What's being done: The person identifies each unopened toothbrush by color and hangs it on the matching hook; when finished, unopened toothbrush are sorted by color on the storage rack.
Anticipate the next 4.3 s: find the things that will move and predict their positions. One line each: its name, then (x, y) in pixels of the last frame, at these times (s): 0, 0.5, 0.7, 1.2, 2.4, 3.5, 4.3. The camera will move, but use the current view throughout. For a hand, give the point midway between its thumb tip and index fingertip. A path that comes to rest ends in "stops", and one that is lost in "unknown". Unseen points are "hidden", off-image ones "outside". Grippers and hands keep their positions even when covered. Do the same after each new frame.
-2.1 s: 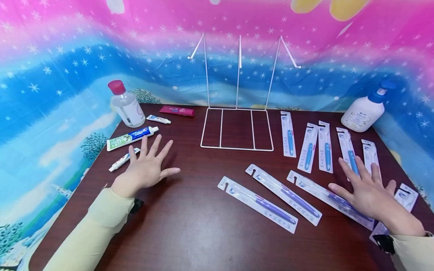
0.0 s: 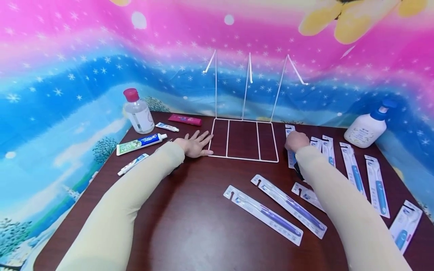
blue toothbrush in blister pack: (291, 147) (292, 147) (293, 143) (314, 125) (291, 102) (283, 86) (280, 83)
right hand: (285, 145) (286, 145) (288, 141) (306, 123) (283, 102) (276, 89) (309, 133)

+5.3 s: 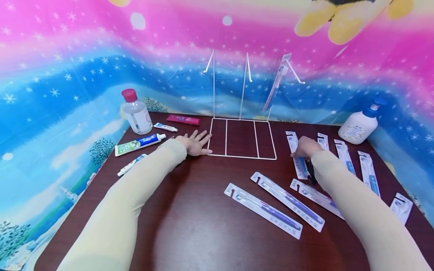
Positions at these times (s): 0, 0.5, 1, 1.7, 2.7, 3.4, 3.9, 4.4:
blue toothbrush in blister pack: (297, 155) (304, 141) (316, 107) (303, 112) (284, 90) stops
right hand: (292, 153) (298, 138) (308, 112) (296, 115) (277, 93) (276, 94) (299, 104) (322, 150)

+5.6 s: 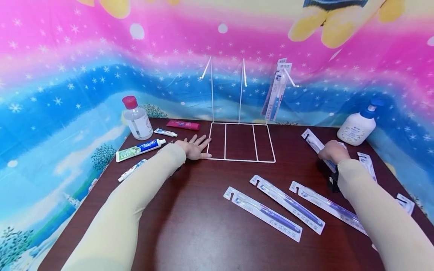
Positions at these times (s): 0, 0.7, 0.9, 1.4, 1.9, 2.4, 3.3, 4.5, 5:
blue toothbrush in blister pack: (319, 150) (317, 117) (310, 116) (299, 114) (289, 111) (283, 100) (281, 98) stops
right hand: (319, 155) (306, 120) (297, 120) (288, 117) (282, 113) (276, 103) (275, 102) (341, 160) unknown

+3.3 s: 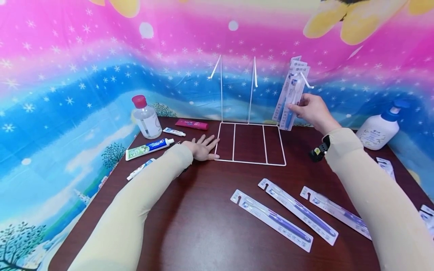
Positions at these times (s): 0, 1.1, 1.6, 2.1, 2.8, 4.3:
blue toothbrush in blister pack: (364, 174) (364, 174) (361, 170) (358, 166) (326, 124) (297, 102)
right hand: (287, 102) (358, 165) unknown

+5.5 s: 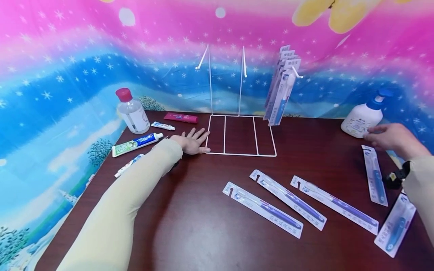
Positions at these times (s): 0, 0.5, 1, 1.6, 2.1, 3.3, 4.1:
blue toothbrush in blister pack: (374, 175) (370, 170) (367, 166) (328, 117) (302, 108) (286, 99) (286, 96)

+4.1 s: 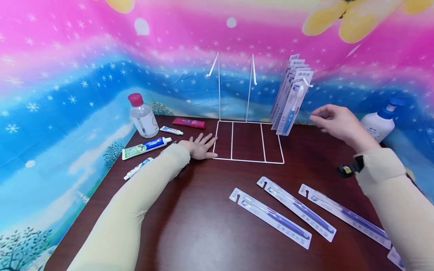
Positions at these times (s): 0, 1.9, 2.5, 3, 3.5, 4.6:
blue toothbrush in blister pack: (395, 257) (414, 194) (340, 128) (312, 116) (302, 114) (296, 108)
right hand: (308, 117) (398, 178) (330, 124) (302, 108) (293, 107) (301, 122)

